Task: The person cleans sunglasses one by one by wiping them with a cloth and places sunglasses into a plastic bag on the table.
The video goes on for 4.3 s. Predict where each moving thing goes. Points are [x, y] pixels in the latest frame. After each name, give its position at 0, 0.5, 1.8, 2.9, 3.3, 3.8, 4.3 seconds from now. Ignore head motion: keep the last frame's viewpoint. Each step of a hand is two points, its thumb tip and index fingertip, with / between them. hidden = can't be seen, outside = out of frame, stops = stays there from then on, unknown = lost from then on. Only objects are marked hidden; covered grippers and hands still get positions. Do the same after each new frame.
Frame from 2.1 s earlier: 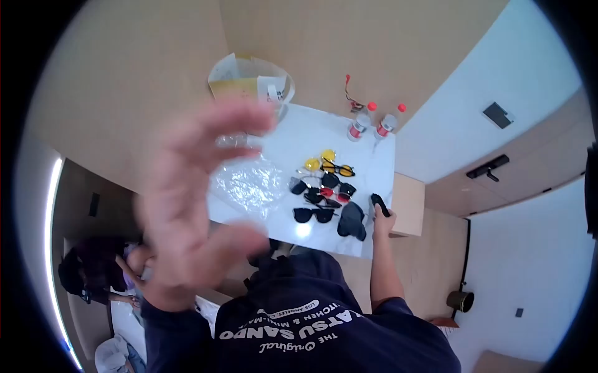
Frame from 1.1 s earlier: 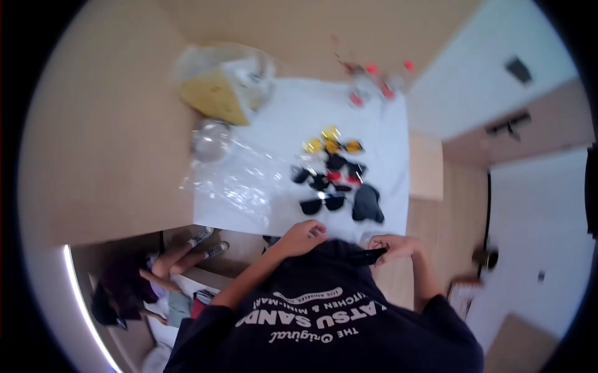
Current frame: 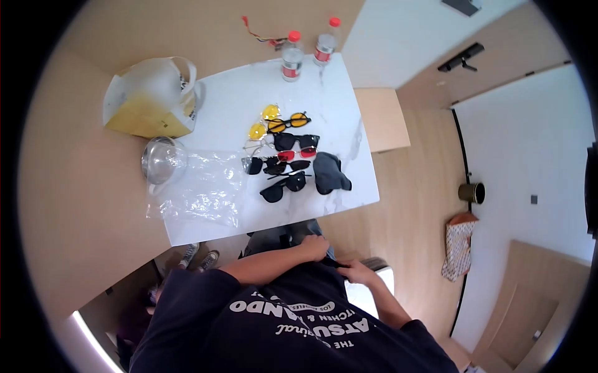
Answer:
left hand: [321, 253]/[321, 249] [324, 256]/[324, 253] [239, 288]/[240, 282] [260, 312]/[265, 306] [262, 307]/[263, 302] [243, 205]/[233, 199] [216, 208]/[216, 210]
right hand: [337, 271]/[332, 266] [323, 260]/[334, 254] [345, 269]/[345, 263] [350, 281]/[354, 281] [359, 278]/[356, 274] [282, 216]/[288, 218] [322, 239]/[322, 234]

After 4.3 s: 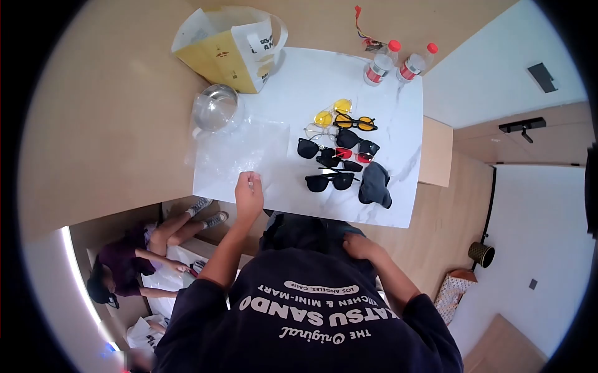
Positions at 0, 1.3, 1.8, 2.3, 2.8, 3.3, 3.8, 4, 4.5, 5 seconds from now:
clear plastic bag: [241, 149] [267, 196] [264, 194] [259, 171] [252, 172] [235, 162] stops
black sunglasses: [330, 181] [330, 181] [330, 181] [330, 181] [330, 181] [330, 181] [330, 181] [337, 183] [321, 180] [307, 188]
dark gray cleaning cloth: [375, 185] [375, 185] [375, 185] [375, 185] [375, 185] [375, 185] [378, 190] [378, 191] [394, 223] [394, 223]
left hand: [258, 176]/[256, 178] [238, 211]/[250, 193] [256, 215]/[260, 213] [253, 189]/[241, 175] [234, 176]/[237, 162] [210, 157]/[216, 159] [310, 194]/[314, 184] [327, 192]/[327, 176] [322, 194]/[319, 184] [317, 199]/[322, 175]
right hand: [343, 244]/[344, 238] [275, 193]/[274, 184] [281, 196]/[283, 192] [260, 161]/[241, 143] [274, 162]/[265, 148] [290, 184]/[283, 177] [379, 188]/[385, 177] [376, 190]/[381, 180] [354, 194]/[357, 184] [333, 199]/[330, 191]

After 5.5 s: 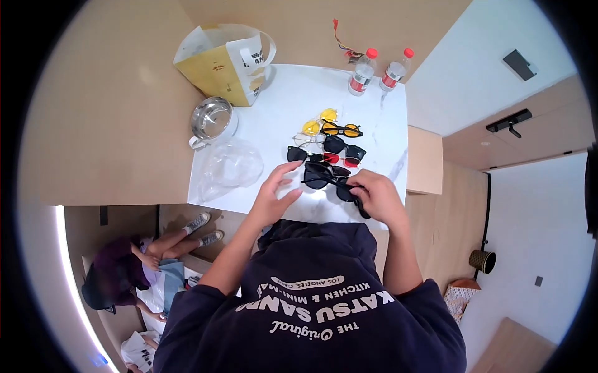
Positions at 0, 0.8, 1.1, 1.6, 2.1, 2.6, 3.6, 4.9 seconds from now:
black sunglasses: [332, 181] [334, 195] [334, 193] [340, 182] [348, 180] [312, 156] [320, 164] [317, 170]
dark gray cleaning cloth: [363, 207] [363, 207] [363, 207] [363, 207] [363, 207] [363, 207] [364, 194] [335, 167]
left hand: [302, 193]/[299, 162] [301, 195]/[310, 191] [299, 189]/[299, 186] [296, 172]/[294, 170] [305, 170]/[304, 169] [279, 159]/[278, 156] [288, 166]/[291, 159] [278, 169]/[284, 170]
right hand: [354, 191]/[352, 184] [351, 197]/[347, 192] [364, 193]/[363, 185] [377, 180]/[377, 174] [377, 181]/[376, 169] [470, 370]/outside [360, 214]/[366, 186] [335, 189]/[336, 157]

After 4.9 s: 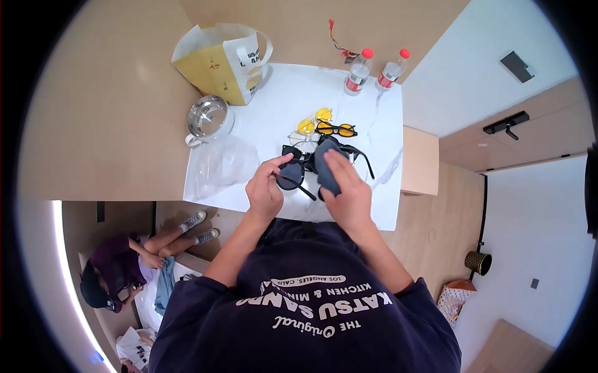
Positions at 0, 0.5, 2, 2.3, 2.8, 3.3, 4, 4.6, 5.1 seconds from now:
black sunglasses: [307, 168] [305, 166] [305, 168] [308, 166] [304, 162] [312, 152] [314, 155] [322, 155] [312, 156]
dark gray cleaning cloth: [328, 166] [327, 172] [322, 168] [325, 165] [334, 170] [301, 178] [296, 172] [302, 160] [292, 172]
left hand: [270, 167]/[276, 168] [269, 166]/[276, 166] [270, 171]/[276, 171] [274, 171]/[277, 170] [267, 166]/[272, 166] [276, 157]/[277, 155] [272, 156]/[274, 154] [276, 162]/[278, 160] [269, 157]/[270, 156]
right hand: [326, 188]/[328, 156] [329, 190]/[328, 162] [320, 194]/[317, 161] [327, 188]/[324, 158] [336, 188]/[335, 160] [305, 199]/[297, 171] [296, 197]/[291, 166] [297, 183]/[300, 154] [290, 196]/[288, 168]

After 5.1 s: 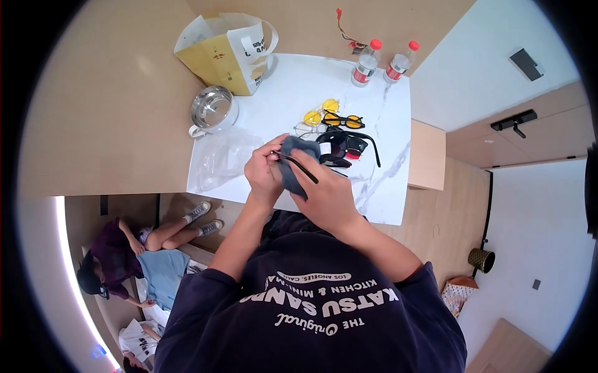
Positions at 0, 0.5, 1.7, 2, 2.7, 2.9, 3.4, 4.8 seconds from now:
black sunglasses: [319, 146] [314, 140] [305, 136] [312, 133] [311, 143] [312, 145] [317, 142] [305, 143]
dark gray cleaning cloth: [298, 163] [309, 162] [325, 165] [381, 148] [328, 149] [330, 149] [352, 134] [319, 147]
left hand: [274, 147]/[275, 146] [275, 151]/[276, 149] [261, 137]/[264, 138] [279, 142]/[293, 145] [279, 151]/[294, 156] [280, 153]/[294, 157] [283, 152]/[296, 156] [279, 153]/[292, 155]
right hand: [296, 188]/[294, 159] [305, 184]/[308, 152] [324, 186]/[324, 151] [371, 153]/[386, 134] [329, 171]/[325, 143] [329, 169]/[325, 143] [343, 152]/[349, 123] [327, 165]/[315, 142]

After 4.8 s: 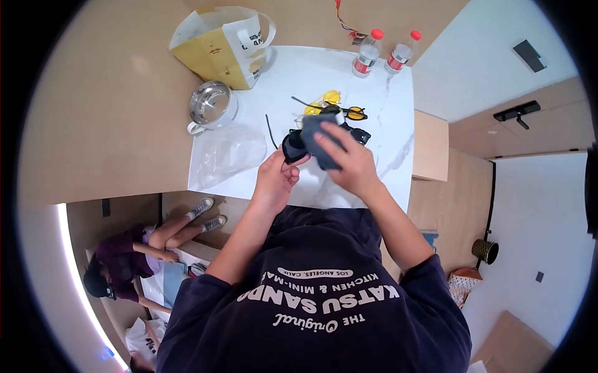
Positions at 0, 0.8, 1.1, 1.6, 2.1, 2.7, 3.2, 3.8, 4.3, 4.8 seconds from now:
black sunglasses: [307, 136] [315, 129] [317, 128] [312, 135] [325, 130] [329, 129] [318, 133] [321, 134] [340, 154] [332, 173]
dark gray cleaning cloth: [322, 141] [313, 148] [307, 151] [326, 144] [307, 165] [320, 160] [335, 146] [395, 149] [386, 174] [386, 174]
left hand: [281, 148]/[294, 149] [284, 146]/[291, 158] [287, 146]/[296, 156] [287, 151]/[296, 153] [283, 145]/[295, 157] [287, 147]/[298, 157] [288, 144]/[300, 156] [285, 149]/[303, 153] [301, 161]/[303, 169] [295, 179]/[293, 182]
right hand: [331, 159]/[318, 135] [321, 163]/[312, 139] [320, 169]/[309, 143] [324, 157]/[321, 129] [314, 178]/[302, 154] [314, 177]/[306, 153] [322, 160]/[321, 133] [387, 159]/[402, 141] [389, 144]/[381, 138] [372, 144]/[355, 146]

